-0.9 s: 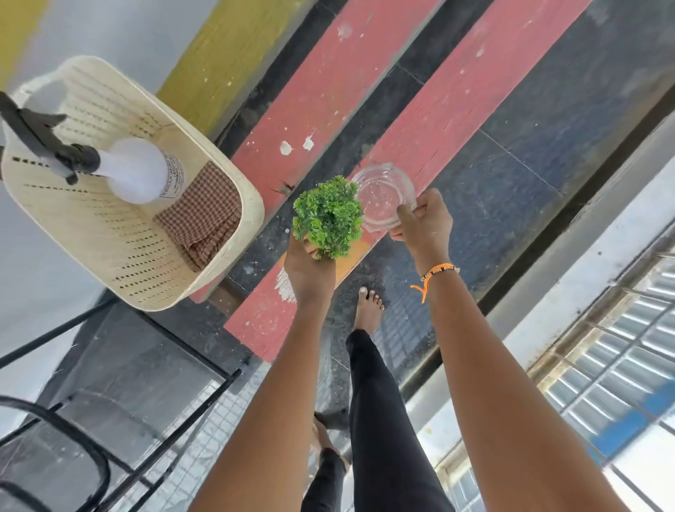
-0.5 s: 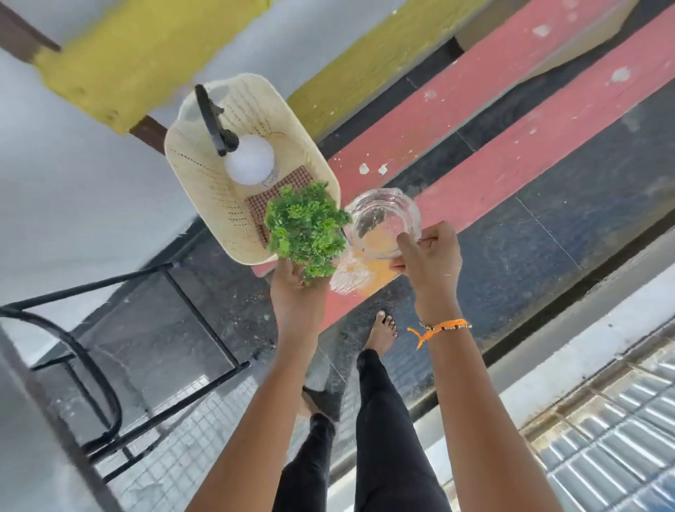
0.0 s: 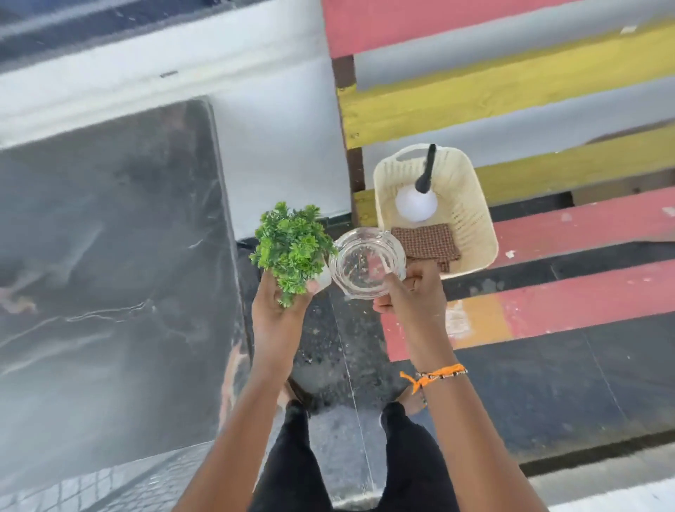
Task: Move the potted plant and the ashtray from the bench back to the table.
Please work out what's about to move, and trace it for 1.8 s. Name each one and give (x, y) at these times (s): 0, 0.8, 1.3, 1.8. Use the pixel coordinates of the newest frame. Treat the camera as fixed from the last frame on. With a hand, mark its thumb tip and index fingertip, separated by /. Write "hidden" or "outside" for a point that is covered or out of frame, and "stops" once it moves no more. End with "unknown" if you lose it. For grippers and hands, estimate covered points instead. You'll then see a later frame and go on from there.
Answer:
small green potted plant: (292, 251) (106, 145) (135, 105) (138, 99)
clear glass ashtray: (367, 263) (163, 141) (178, 115) (176, 111)
left hand: (314, 283)/(296, 256) (118, 170)/(105, 154) (135, 140)/(129, 123) (141, 129)/(134, 113)
right hand: (383, 272)/(402, 274) (183, 149)/(184, 149) (194, 126)/(198, 124) (187, 124)/(193, 126)

